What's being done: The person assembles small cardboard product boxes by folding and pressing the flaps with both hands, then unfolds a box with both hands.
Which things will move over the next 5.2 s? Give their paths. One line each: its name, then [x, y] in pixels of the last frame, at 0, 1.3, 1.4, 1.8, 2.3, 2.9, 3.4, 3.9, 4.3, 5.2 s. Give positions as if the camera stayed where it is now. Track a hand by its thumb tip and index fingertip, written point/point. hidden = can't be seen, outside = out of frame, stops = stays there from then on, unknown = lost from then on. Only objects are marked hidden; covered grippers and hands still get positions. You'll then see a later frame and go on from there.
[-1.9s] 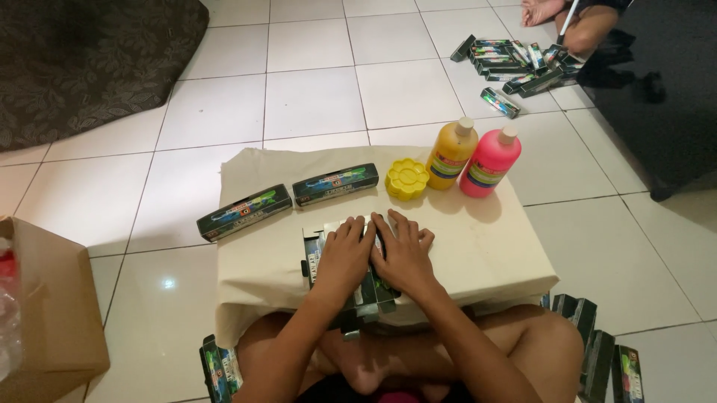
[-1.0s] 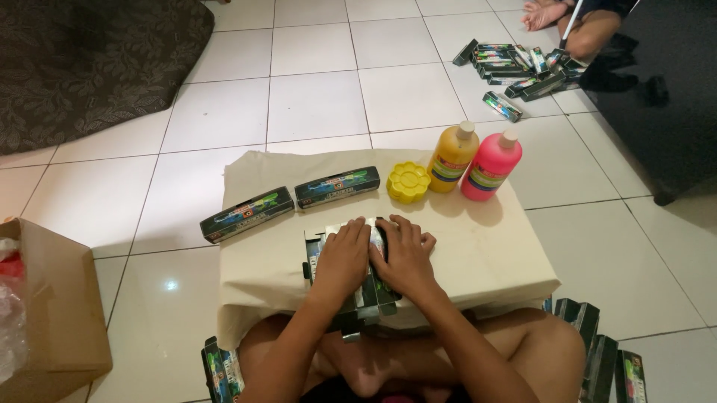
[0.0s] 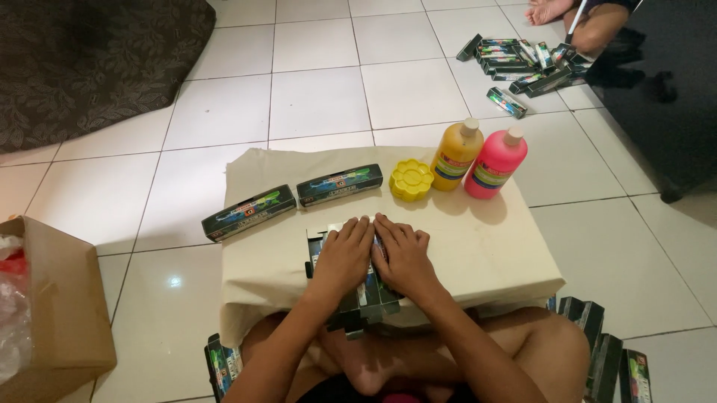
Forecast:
black printed cardboard product box with open flaps: [354, 276] [356, 278] [361, 279] [368, 283] [372, 276] [374, 270] [371, 265] [370, 263] [370, 264] [368, 272]
left hand: [366, 248]/[372, 224] [368, 248]/[372, 226] [366, 250]/[365, 226] [349, 245]/[337, 229] [325, 246]/[333, 240] [365, 251]/[364, 230] [360, 246]/[360, 226] [366, 251]/[365, 226] [365, 247]/[363, 226] [345, 240]/[351, 230]
right hand: [374, 246]/[373, 220] [376, 247]/[376, 219] [376, 244]/[382, 224] [388, 255]/[390, 244] [385, 238]/[383, 236] [374, 247]/[374, 228] [375, 242]/[375, 224] [375, 245]/[373, 226] [372, 244]/[372, 223] [374, 241]/[374, 229]

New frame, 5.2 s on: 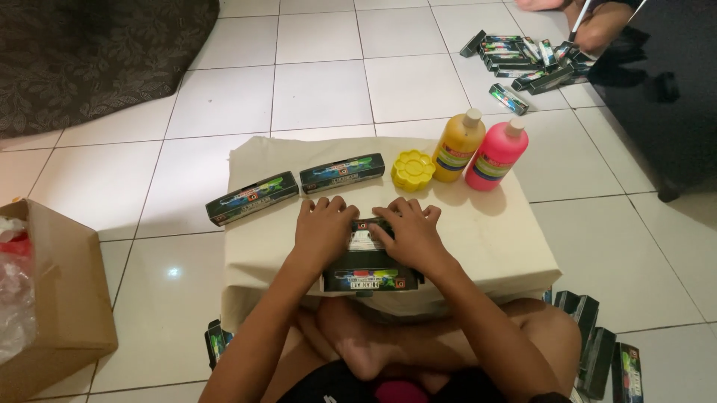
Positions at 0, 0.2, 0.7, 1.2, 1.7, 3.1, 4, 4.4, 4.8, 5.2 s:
black printed cardboard product box with open flaps: [369, 256] [362, 259] [370, 258] [372, 258] [371, 255] [363, 241] stops
left hand: [346, 226]/[353, 216] [350, 222]/[351, 215] [356, 220]/[356, 221] [352, 225]/[358, 223] [338, 232]/[349, 230] [370, 241]/[371, 223] [365, 248]/[370, 225] [368, 248]/[371, 229] stops
right hand: [375, 225]/[375, 214] [377, 220]/[376, 218] [387, 222]/[380, 219] [386, 222]/[382, 219] [388, 222]/[386, 230] [374, 244]/[375, 227] [370, 243]/[376, 227] [372, 243]/[376, 228] [374, 246]/[383, 227] [376, 246]/[385, 229]

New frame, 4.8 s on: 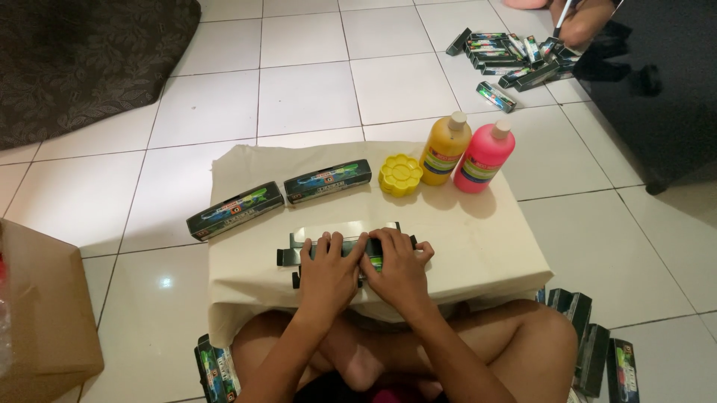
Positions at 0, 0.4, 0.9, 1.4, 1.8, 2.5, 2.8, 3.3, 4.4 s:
black printed cardboard product box with open flaps: [351, 254] [351, 254] [352, 256] [354, 263] [374, 252] [372, 266] [376, 267] [389, 266] [381, 267]
left hand: [356, 259]/[363, 237] [357, 257]/[363, 239] [359, 242]/[365, 230] [354, 246]/[351, 227] [361, 246]/[353, 210] [352, 228]/[366, 210] [359, 226]/[360, 221] [370, 239]/[370, 230] [370, 255]/[354, 273]
right hand: [362, 255]/[370, 236] [364, 256]/[372, 238] [365, 255]/[373, 236] [370, 252]/[373, 233] [397, 233]/[421, 197] [396, 227]/[403, 212] [399, 228]/[408, 217] [412, 224]/[420, 218] [407, 227]/[425, 205]

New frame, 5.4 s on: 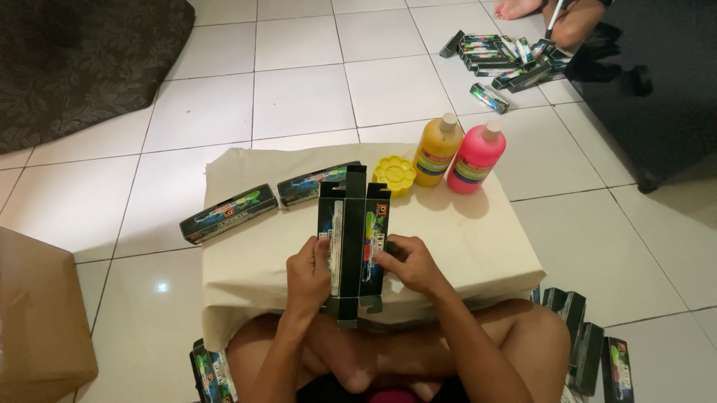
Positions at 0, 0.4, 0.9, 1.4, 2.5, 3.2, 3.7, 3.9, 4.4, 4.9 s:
black printed cardboard product box with open flaps: [353, 247] [355, 242] [347, 256] [354, 256] [362, 252] [370, 265] [368, 266] [367, 257] stops
left hand: [321, 238]/[325, 268] [325, 233]/[322, 264] [327, 215]/[327, 241] [312, 211]/[329, 240] [358, 228]/[365, 225] [371, 236]/[373, 205] [378, 237]/[373, 205] [354, 212]/[356, 197] [367, 231]/[360, 201] [370, 234]/[360, 202]
right hand: [372, 254]/[379, 265] [373, 249]/[385, 268] [369, 255]/[382, 272] [397, 252]/[387, 275] [380, 239]/[386, 235] [391, 226]/[403, 212] [387, 225]/[394, 214] [393, 211]/[393, 205] [382, 205]/[386, 200] [376, 207]/[378, 199]

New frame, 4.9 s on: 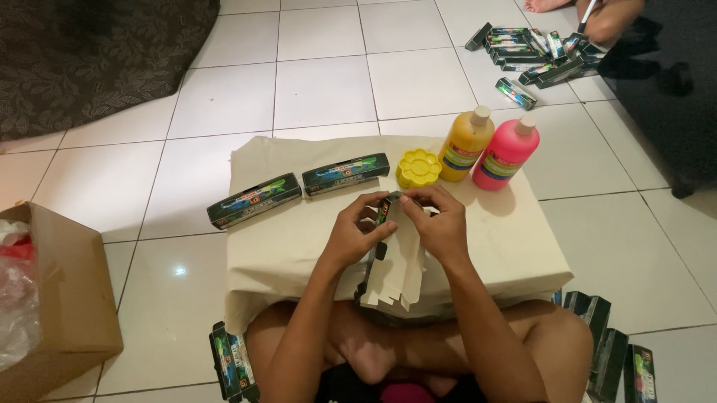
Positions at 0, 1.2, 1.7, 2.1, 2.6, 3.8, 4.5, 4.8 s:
black printed cardboard product box with open flaps: [393, 251] [393, 262] [386, 254] [373, 254] [391, 261] [370, 219] [376, 229] [391, 254]
left hand: [396, 226]/[386, 194] [399, 231]/[399, 209] [382, 218]/[393, 199] [393, 228]/[396, 203] [395, 238]/[406, 221] [346, 214]/[352, 212] [351, 209]/[345, 185] [386, 226]/[390, 195]
right hand: [403, 199]/[406, 192] [406, 215]/[402, 209] [427, 207]/[418, 206] [421, 214]/[416, 217] [413, 233]/[409, 236] [411, 235]/[421, 252] [420, 224]/[426, 254] [425, 232]/[422, 220]

